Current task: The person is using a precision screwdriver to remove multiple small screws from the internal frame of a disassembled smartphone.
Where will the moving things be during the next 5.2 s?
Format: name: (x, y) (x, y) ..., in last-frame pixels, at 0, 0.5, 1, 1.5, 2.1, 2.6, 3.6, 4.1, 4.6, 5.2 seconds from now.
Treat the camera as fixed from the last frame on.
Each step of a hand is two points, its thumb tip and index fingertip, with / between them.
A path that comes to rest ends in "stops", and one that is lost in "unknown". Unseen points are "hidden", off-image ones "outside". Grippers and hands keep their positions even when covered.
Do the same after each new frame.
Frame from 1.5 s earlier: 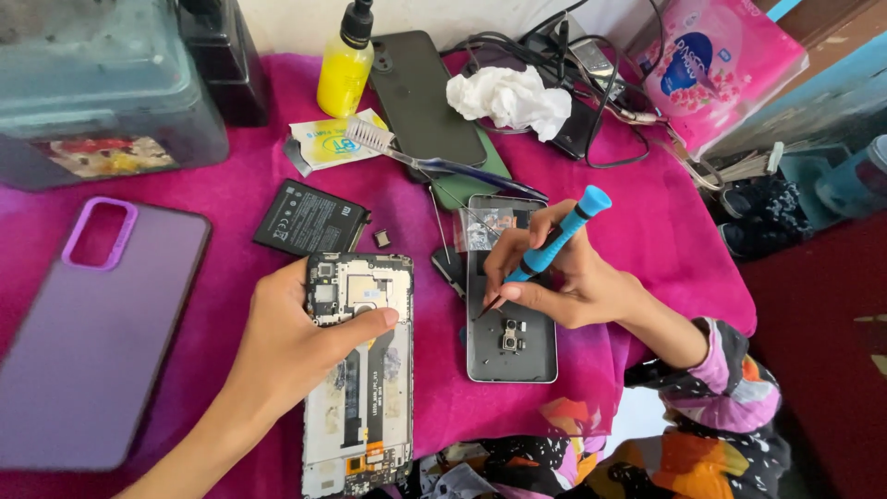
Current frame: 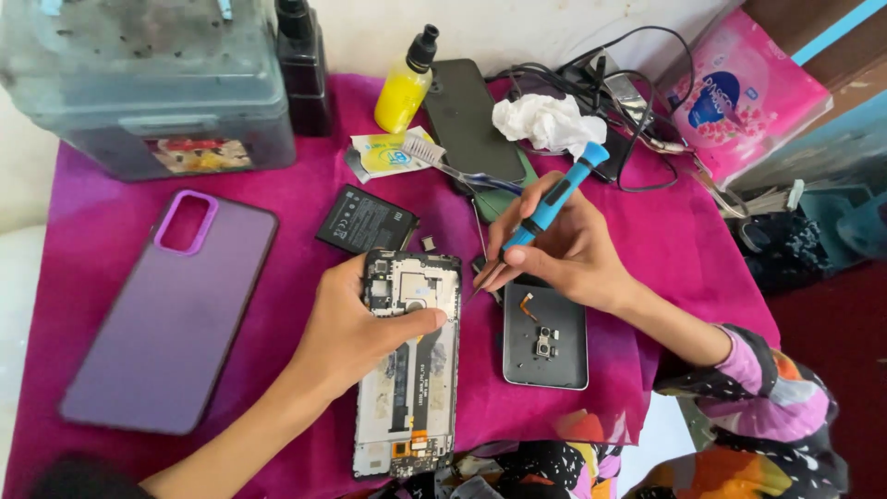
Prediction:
blue precision screwdriver: (538, 222) (523, 223) (519, 227) (519, 224) (527, 225) (538, 229) (544, 319) (522, 297) (535, 279) (535, 296)
left hand: (440, 322)/(426, 288) (446, 315)/(426, 290) (444, 314)/(426, 288) (444, 312)/(424, 288) (447, 312)/(428, 286) (445, 312)/(422, 285) (452, 311)/(425, 286) (449, 314)/(425, 276) (446, 312)/(423, 269) (450, 316)/(422, 279)
right hand: (510, 252)/(522, 213) (493, 264)/(503, 225) (490, 265)/(498, 230) (491, 263)/(499, 229) (497, 262)/(507, 225) (498, 267)/(515, 230) (476, 328)/(501, 306) (505, 312)/(452, 294) (515, 307)/(476, 246) (512, 327)/(508, 289)

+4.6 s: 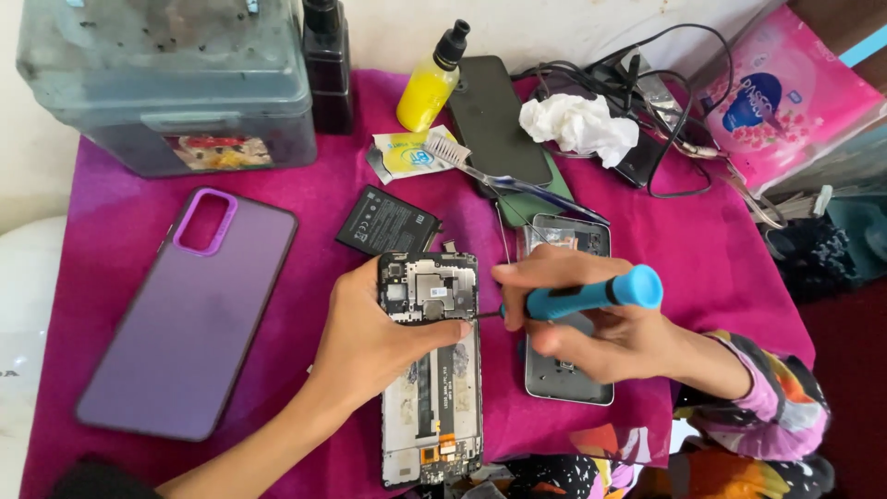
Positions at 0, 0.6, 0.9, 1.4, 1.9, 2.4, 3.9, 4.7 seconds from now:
blue precision screwdriver: (565, 301) (566, 320) (563, 310) (566, 308) (567, 322) (565, 318) (565, 328) (558, 315)
right hand: (543, 329)/(503, 263) (540, 351)/(537, 311) (581, 324)/(533, 311) (556, 333)/(577, 296) (559, 350)/(577, 315) (575, 348)/(566, 293) (603, 348)/(586, 294) (592, 374)/(582, 280)

